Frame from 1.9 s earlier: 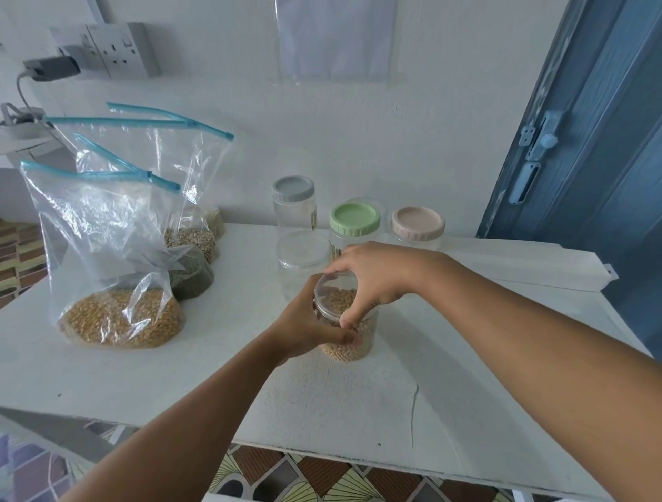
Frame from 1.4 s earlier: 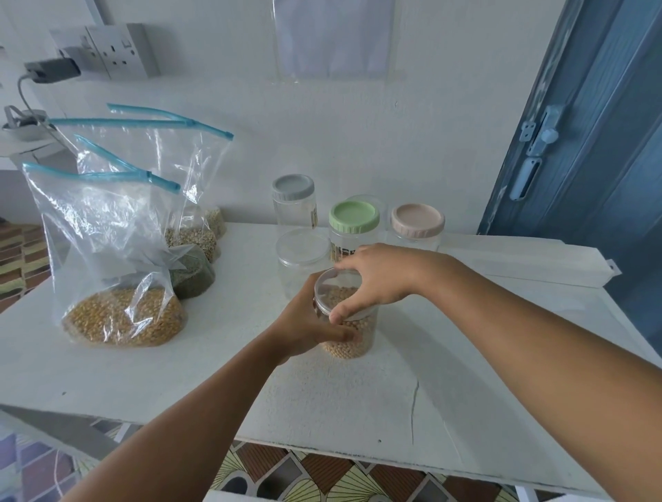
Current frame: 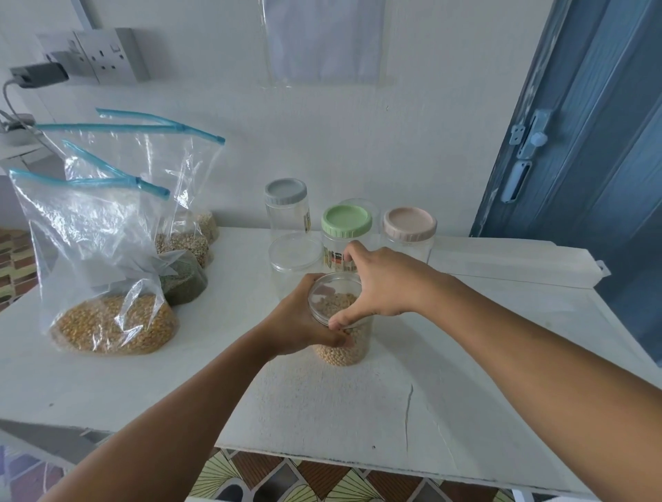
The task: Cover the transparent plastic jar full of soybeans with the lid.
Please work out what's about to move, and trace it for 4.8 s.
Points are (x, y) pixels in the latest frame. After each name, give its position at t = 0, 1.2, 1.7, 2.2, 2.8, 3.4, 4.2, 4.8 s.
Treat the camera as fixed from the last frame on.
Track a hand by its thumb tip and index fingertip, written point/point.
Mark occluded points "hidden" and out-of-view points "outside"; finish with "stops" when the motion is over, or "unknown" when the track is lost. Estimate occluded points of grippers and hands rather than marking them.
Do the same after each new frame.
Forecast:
left hand: (347, 341)/(334, 277) (350, 344)/(336, 279) (353, 345)/(336, 279) (350, 340)/(337, 273) (349, 340)/(338, 279) (350, 342)/(336, 280) (352, 346)/(339, 280) (361, 346)/(340, 280)
right hand: (331, 328)/(347, 260) (318, 320)/(342, 258) (329, 318)/(333, 259) (336, 328)/(343, 253) (317, 319)/(343, 261) (332, 329)/(329, 253) (328, 328)/(348, 266) (329, 328)/(352, 269)

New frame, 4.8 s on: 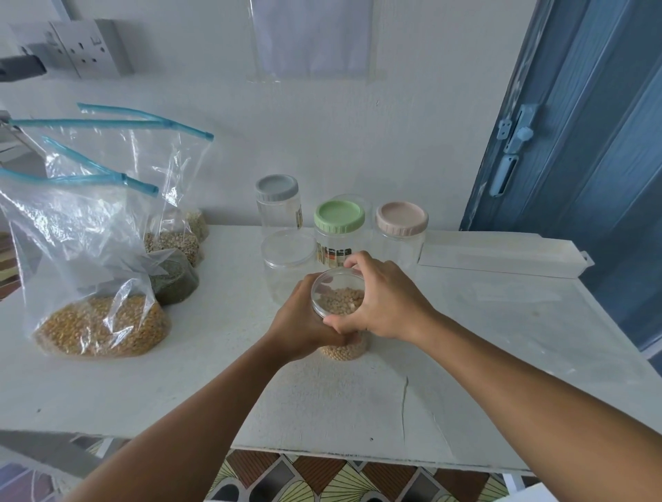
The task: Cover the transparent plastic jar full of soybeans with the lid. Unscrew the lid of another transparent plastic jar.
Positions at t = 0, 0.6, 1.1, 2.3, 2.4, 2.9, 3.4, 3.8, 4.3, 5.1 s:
clear plastic jar of soybeans: (341, 328) (386, 318) stops
clear plastic lid: (340, 292) (390, 284) (396, 282) (365, 282) stops
clear plastic jar with colorful label: (338, 246) (338, 246) (338, 246) (312, 267) (310, 269) (286, 287) (274, 294) (268, 292) stops
green lid: (339, 215) (339, 215) (339, 215) (316, 230) (313, 233) (283, 248) (269, 252) stops
left hand: (357, 340)/(334, 275) (400, 334)/(377, 270) (350, 317)/(326, 272) (294, 266)/(281, 208) (298, 280)/(282, 214) (302, 288)/(281, 246) (300, 292)/(280, 245) (288, 295)/(285, 247) (290, 293)/(279, 241) (291, 294)/(280, 243)
right hand: (325, 323)/(346, 264) (376, 316)/(393, 257) (372, 306)/(388, 250) (307, 257)/(308, 226) (304, 260)/(304, 229) (272, 269)/(288, 221) (257, 275)/(275, 232) (248, 266)/(276, 228) (251, 271)/(276, 232) (252, 275)/(278, 239)

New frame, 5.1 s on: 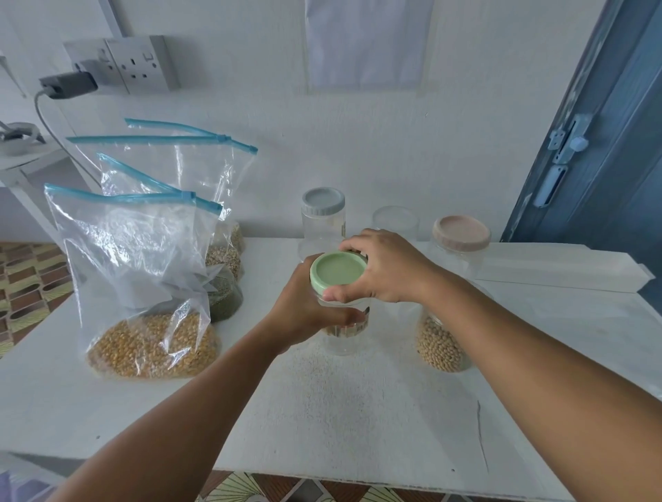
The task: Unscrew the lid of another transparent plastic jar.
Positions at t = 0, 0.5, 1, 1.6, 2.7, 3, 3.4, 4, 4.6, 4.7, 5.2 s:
clear plastic jar with colorful label: (342, 315) (343, 314) (342, 314) (343, 315) (342, 315) (343, 315) (338, 315) (332, 315) (305, 300) (305, 300) (289, 301)
green lid: (339, 271) (340, 272) (339, 274) (341, 272) (340, 272) (342, 272) (334, 272) (331, 264) (358, 310) (356, 323) (353, 336)
left hand: (363, 316)/(362, 265) (358, 317)/(337, 254) (363, 314)/(342, 256) (360, 317)/(343, 259) (363, 317)/(339, 257) (361, 319)/(344, 260) (355, 320)/(334, 262) (350, 318)/(327, 257) (322, 311)/(298, 255) (320, 311)/(297, 255) (304, 315)/(282, 256)
right hand: (324, 296)/(340, 257) (326, 295)/(338, 247) (325, 281)/(338, 242) (333, 295)/(338, 243) (322, 302)/(340, 242) (341, 302)/(333, 242) (323, 299)/(331, 242) (336, 296)/(312, 233) (340, 336)/(363, 287) (342, 349)/(366, 303) (309, 308)/(320, 261)

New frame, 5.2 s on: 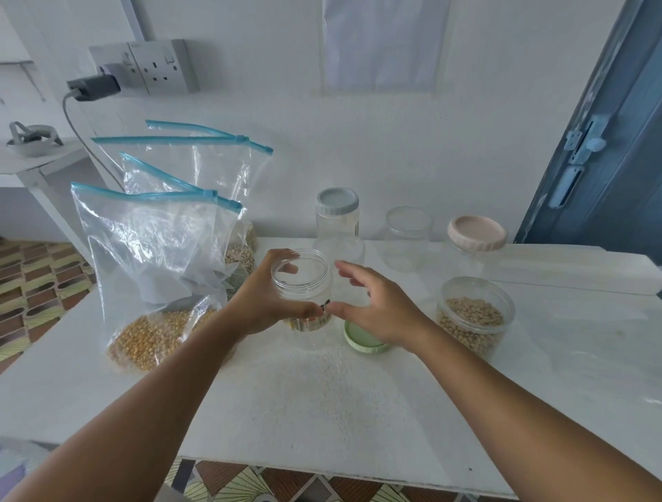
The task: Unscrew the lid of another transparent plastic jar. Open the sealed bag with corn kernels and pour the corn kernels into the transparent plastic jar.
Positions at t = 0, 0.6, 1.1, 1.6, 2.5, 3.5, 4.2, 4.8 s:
zip bag of corn kernels: (161, 283) (161, 283) (150, 284) (142, 284) (144, 291) (147, 309) (157, 297) (154, 299)
left hand: (321, 311)/(298, 254) (259, 313)/(241, 232) (205, 197)/(215, 183) (195, 209)/(203, 199) (153, 223)/(159, 213) (146, 230)/(158, 246) (176, 195)/(185, 219) (124, 224)/(97, 241)
right hand: (326, 304)/(336, 259) (314, 260)/(317, 232) (208, 203)/(220, 202) (226, 220)/(232, 215) (205, 229)/(209, 228) (171, 284)/(177, 285) (162, 216)/(185, 238) (214, 231)/(226, 229)

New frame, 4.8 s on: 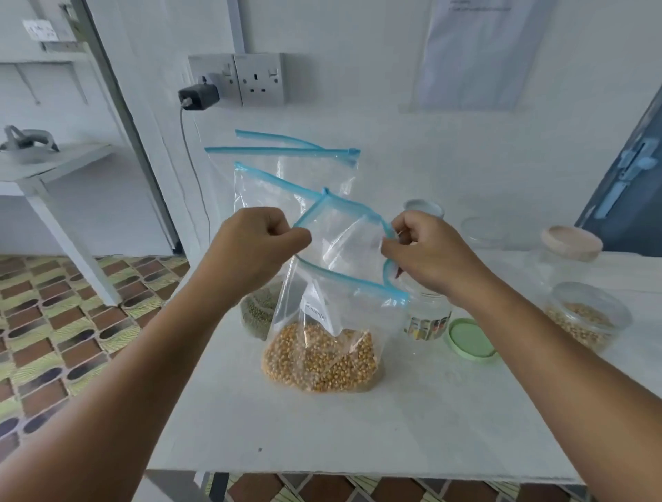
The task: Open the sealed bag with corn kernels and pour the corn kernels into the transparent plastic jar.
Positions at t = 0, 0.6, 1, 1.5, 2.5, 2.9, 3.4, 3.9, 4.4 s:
zip bag of corn kernels: (327, 311) (337, 317) (340, 319) (347, 316) (339, 309) (338, 307) (338, 305) (338, 308) (326, 296)
left hand: (300, 235)/(279, 252) (304, 247)/(281, 242) (298, 251)/(283, 232) (348, 273)/(319, 272) (291, 359)/(295, 347) (290, 362)/(297, 346) (285, 357)/(290, 340) (288, 359)/(296, 342) (257, 351)/(273, 329)
right hand: (380, 242)/(388, 240) (387, 249)/(366, 249) (418, 251)/(388, 260) (319, 218)/(342, 257) (345, 246)/(338, 257) (362, 233)/(348, 246) (368, 216)/(360, 217) (384, 228)/(352, 245) (392, 213)/(355, 218)

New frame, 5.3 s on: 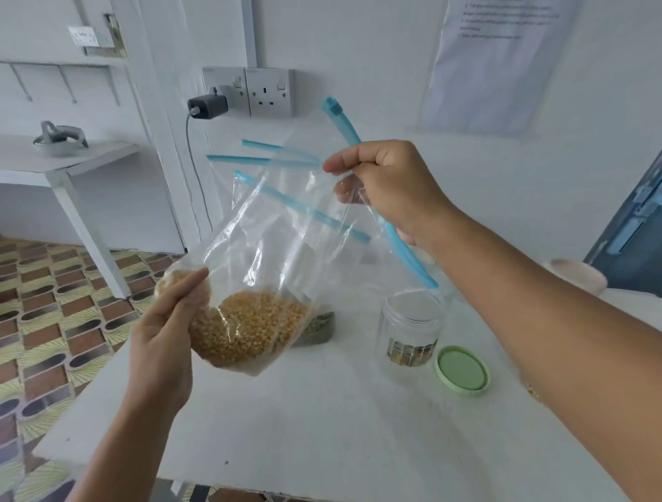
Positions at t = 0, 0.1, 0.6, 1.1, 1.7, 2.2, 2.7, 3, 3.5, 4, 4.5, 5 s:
zip bag of corn kernels: (288, 259) (286, 252) (291, 246) (291, 265) (294, 281) (293, 268) (284, 262) (288, 257) (282, 282) (284, 268) (288, 236) (292, 233)
left hand: (197, 292)/(203, 275) (189, 280)/(193, 263) (187, 257)/(196, 237) (194, 301)/(209, 300) (228, 349)/(237, 331) (201, 301)/(204, 284) (183, 294)/(183, 273) (186, 286)/(190, 266) (208, 361)/(218, 336) (205, 316)/(214, 300) (199, 250)/(213, 233) (181, 232)/(198, 214)
right hand: (370, 177)/(331, 171) (370, 171)/(335, 162) (377, 171)/(349, 160) (354, 188)/(322, 179) (344, 203)/(311, 195) (375, 199)/(347, 189) (368, 190)/(343, 180) (372, 190)/(352, 178) (337, 206)/(310, 198) (357, 196)/(331, 184) (384, 181)/(364, 163) (399, 190)/(382, 179)

